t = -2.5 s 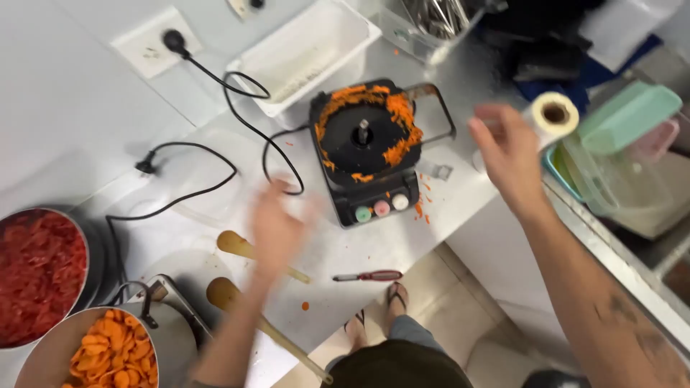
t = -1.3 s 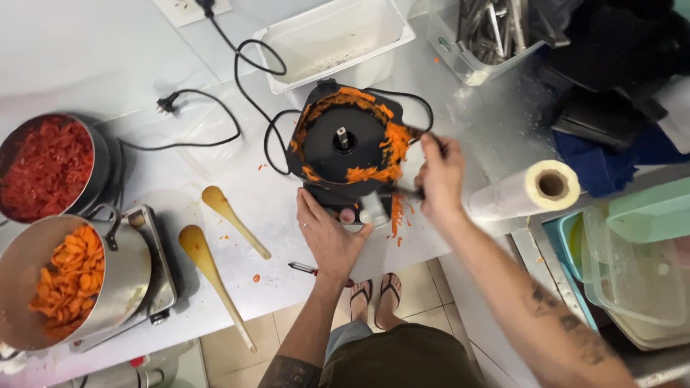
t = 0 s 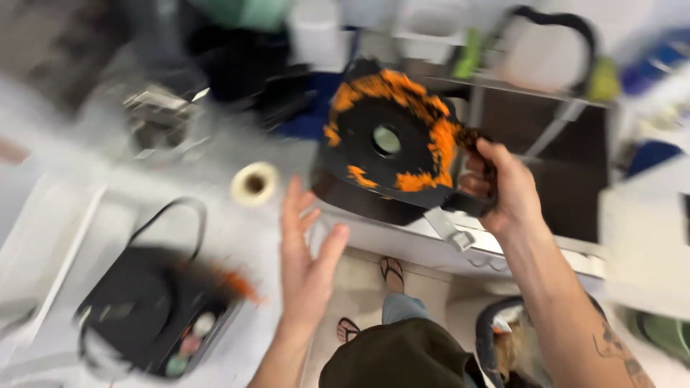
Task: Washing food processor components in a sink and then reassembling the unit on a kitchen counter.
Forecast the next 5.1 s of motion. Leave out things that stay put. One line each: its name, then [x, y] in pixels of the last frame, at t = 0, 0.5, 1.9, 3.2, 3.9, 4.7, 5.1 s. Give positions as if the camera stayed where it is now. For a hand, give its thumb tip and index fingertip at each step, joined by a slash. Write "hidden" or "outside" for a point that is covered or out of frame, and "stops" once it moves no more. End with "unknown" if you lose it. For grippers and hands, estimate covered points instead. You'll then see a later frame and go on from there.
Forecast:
black food processor bowl with handle: [388, 142] [534, 172] [559, 126] [520, 121] [500, 146] [507, 123] [495, 128]
left hand: [340, 227]/[296, 180] [504, 152]/[479, 153] [505, 139]/[509, 125] [512, 115]/[467, 95] [529, 120]/[473, 113] [526, 140]/[501, 70] [497, 127]/[452, 97]
right hand: [479, 146]/[485, 157] [577, 216]/[572, 225] [580, 159]/[610, 138] [553, 124]/[517, 155] [518, 167]/[498, 189] [523, 144]/[514, 148] [515, 141]/[511, 135]

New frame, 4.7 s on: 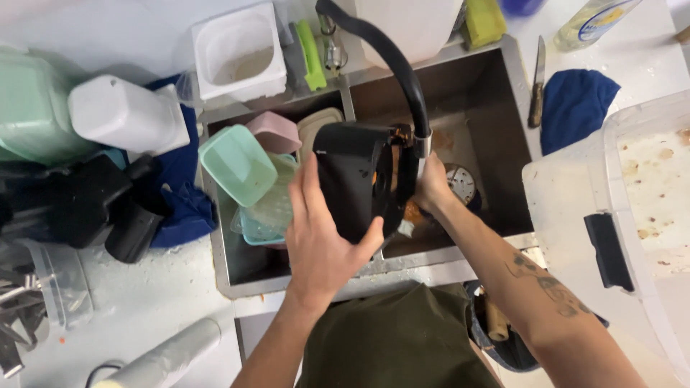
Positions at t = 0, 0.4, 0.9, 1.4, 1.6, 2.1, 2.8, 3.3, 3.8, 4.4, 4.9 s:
black food processor bowl with handle: [364, 181] [353, 195] [387, 213] [367, 216] [384, 216] [412, 228] [425, 231] [439, 220] [471, 184] [472, 180] [467, 195]
left hand: [381, 222]/[310, 149] [351, 199]/[293, 165] [356, 188]/[319, 180] [327, 202]/[302, 201] [340, 201]/[339, 199] [361, 214]/[353, 238] [371, 238]/[377, 257] [387, 231]/[400, 232] [434, 217]/[438, 204] [431, 166]/[410, 148] [430, 188]/[424, 205]
right hand: [419, 140]/[413, 145] [399, 162]/[395, 148] [425, 190]/[422, 180] [402, 165]/[407, 175] [436, 158]/[438, 165] [474, 174]/[479, 167] [489, 158]/[486, 154] [503, 153]/[506, 132] [503, 168]/[524, 98] [502, 177]/[544, 121] [474, 176]/[479, 112]

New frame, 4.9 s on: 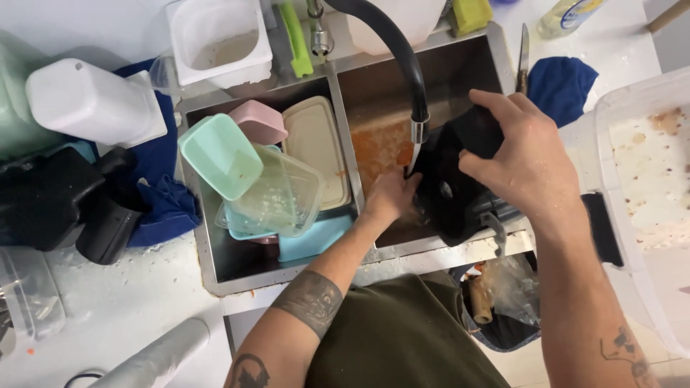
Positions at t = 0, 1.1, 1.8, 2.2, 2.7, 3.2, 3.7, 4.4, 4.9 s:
black food processor bowl with handle: [458, 178] [447, 154] [424, 108] [397, 116] [345, 137] [357, 179] [412, 197] [399, 147] [395, 168]
left hand: [419, 173]/[414, 191] [411, 152]/[413, 153] [386, 119]/[388, 114] [366, 136]/[338, 113] [356, 152]/[295, 138] [337, 174]/[310, 180] [361, 193]/[379, 199] [368, 165]/[346, 146] [359, 177]/[355, 182]
right hand: [470, 156]/[473, 92] [490, 131]/[516, 75] [497, 159]/[546, 103] [464, 147]/[497, 105] [411, 140]/[397, 150] [415, 157]/[406, 162] [464, 165]/[473, 153] [471, 126]/[459, 109] [451, 122]/[459, 130]

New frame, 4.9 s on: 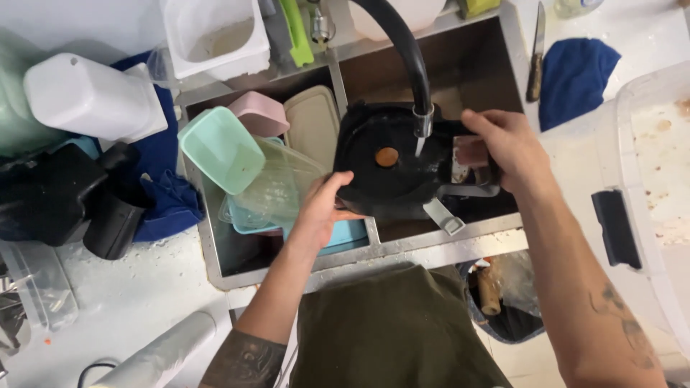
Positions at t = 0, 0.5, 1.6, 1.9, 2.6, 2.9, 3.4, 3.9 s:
black food processor bowl with handle: [394, 158] [428, 147] [365, 129] [338, 132] [324, 162] [388, 142] [450, 176] [502, 91]
left hand: [355, 169]/[353, 173] [355, 119]/[390, 145] [339, 150]/[315, 122] [313, 164]/[274, 125] [297, 194]/[285, 189] [356, 177]/[351, 163] [404, 217]/[403, 217] [404, 195]/[398, 190]
right hand: [452, 109]/[461, 117] [460, 173]/[478, 102] [423, 189]/[442, 150] [412, 164]/[408, 144] [397, 137]/[405, 130] [476, 114]/[477, 88] [515, 120]/[510, 87] [528, 82]/[560, 44]

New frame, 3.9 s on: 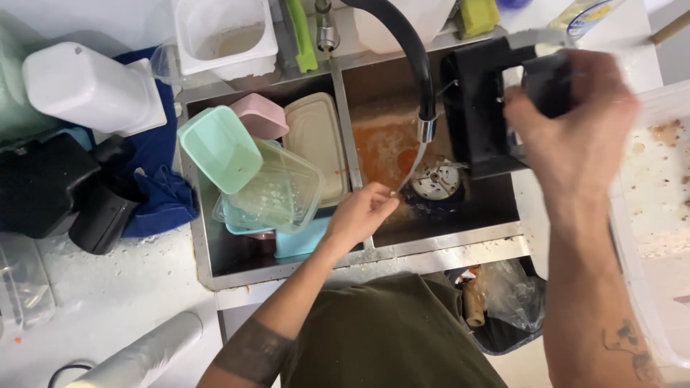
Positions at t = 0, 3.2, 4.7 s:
black food processor bowl with handle: [496, 106] [342, 76] outside
left hand: [399, 202]/[392, 198] outside outside
right hand: [520, 98]/[549, 66] [405, 138]/[427, 135] outside

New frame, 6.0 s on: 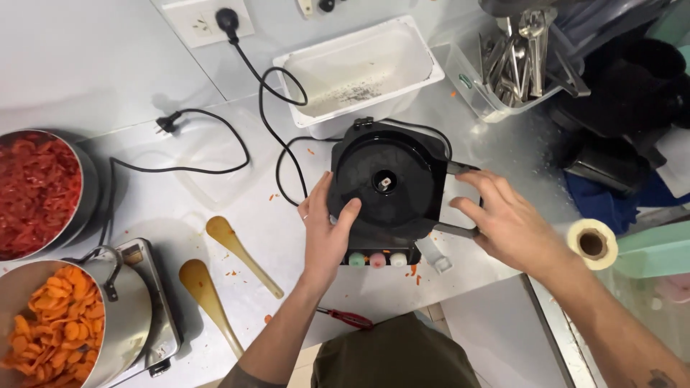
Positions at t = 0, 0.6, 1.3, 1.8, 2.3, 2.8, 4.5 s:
black food processor bowl with handle: [388, 183] [383, 190] [381, 193] [376, 201] [390, 184] stops
left hand: [356, 203]/[334, 177] [329, 165]/[335, 149] [318, 132]/[346, 138] [317, 127]/[356, 150] unknown
right hand: [481, 235]/[463, 210] [458, 198]/[454, 175] [445, 170]/[436, 155] [427, 162]/[410, 148] outside outside unknown

